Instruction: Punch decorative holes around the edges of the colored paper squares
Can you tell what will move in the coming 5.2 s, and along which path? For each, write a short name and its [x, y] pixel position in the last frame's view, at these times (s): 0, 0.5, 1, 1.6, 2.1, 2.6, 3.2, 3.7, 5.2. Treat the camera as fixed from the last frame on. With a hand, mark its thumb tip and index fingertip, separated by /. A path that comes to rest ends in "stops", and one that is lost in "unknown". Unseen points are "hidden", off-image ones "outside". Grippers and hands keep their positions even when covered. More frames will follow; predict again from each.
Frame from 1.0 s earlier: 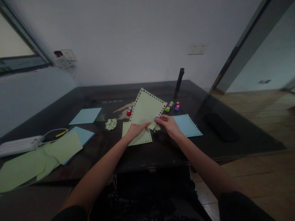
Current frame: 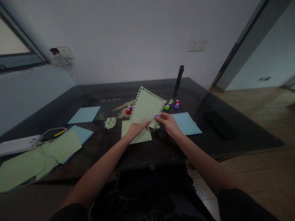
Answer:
light green paper square: [147, 107] [146, 106] [142, 105] [142, 104] [142, 104] [141, 105] [141, 104] [143, 106] [156, 108]
purple craft punch: [157, 117] [157, 117] [156, 116] [161, 115] [160, 118] [159, 116] [168, 110] [177, 106] [176, 106]
left hand: [150, 122]/[147, 127] [149, 121]/[148, 129] [147, 118]/[145, 126] [146, 118]/[145, 126] [147, 118]/[146, 125] [146, 119]/[146, 124] [146, 119]/[145, 125] [147, 121]/[146, 125] [145, 117]/[144, 119]
right hand: [155, 118]/[158, 117] [155, 117]/[157, 115] [157, 115]/[157, 115] [164, 109]/[158, 115] [160, 113]/[162, 119] [159, 114]/[158, 113] [165, 112]/[166, 109] [176, 109]/[177, 107] [167, 111]/[168, 113]

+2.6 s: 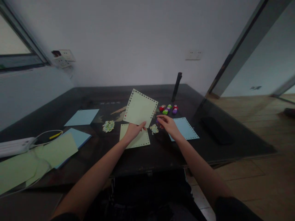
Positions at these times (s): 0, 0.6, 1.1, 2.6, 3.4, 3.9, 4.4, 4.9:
light green paper square: [141, 109] [141, 108] [142, 110] [155, 113] [181, 123] [180, 129] stops
purple craft punch: [158, 121] [167, 116] [175, 111] [171, 112] stops
left hand: [145, 123]/[144, 128] [145, 123]/[144, 129] [146, 125]/[145, 129] [144, 121]/[143, 123] [171, 129]/[172, 129] [171, 134]/[173, 133] stops
right hand: [158, 118]/[157, 118] [164, 117]/[165, 113] [174, 114]/[175, 112] [165, 116]/[167, 117] [191, 123]/[191, 118] [190, 127]/[190, 123] stops

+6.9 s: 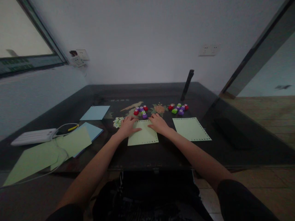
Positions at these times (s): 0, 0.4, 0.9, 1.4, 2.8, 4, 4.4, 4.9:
light green paper square: [143, 133] [142, 132] [144, 126] [145, 115] [170, 102] stops
left hand: [141, 129]/[139, 120] [140, 128]/[138, 120] [136, 121]/[135, 117] [137, 116]/[137, 116] [138, 111]/[140, 109] [146, 117]/[141, 114] [144, 117]/[141, 115] [138, 111]/[137, 111]
right hand: [148, 126]/[149, 120] [150, 125]/[149, 119] [150, 123]/[148, 120] [152, 114]/[151, 113] [168, 114]/[168, 111] stops

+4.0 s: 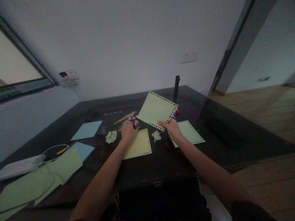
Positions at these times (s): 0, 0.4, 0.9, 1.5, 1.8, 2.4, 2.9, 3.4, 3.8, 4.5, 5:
red craft punch: [130, 122] [130, 122] [128, 123] [133, 120] [146, 124] [150, 126] [124, 123] [126, 125] stops
purple craft punch: [135, 126] [135, 126] [135, 126] [135, 126] [135, 126] [135, 126] [135, 126] [135, 126] [135, 125] [149, 125] [150, 124]
left hand: [139, 127]/[134, 125] [137, 127]/[134, 125] [130, 123]/[130, 122] [137, 123]/[136, 118] [148, 125]/[148, 123] [151, 127]/[151, 124] [130, 122]/[128, 121] [127, 123]/[125, 122] [138, 127]/[134, 125] [147, 125]/[149, 123] [149, 125]/[149, 123]

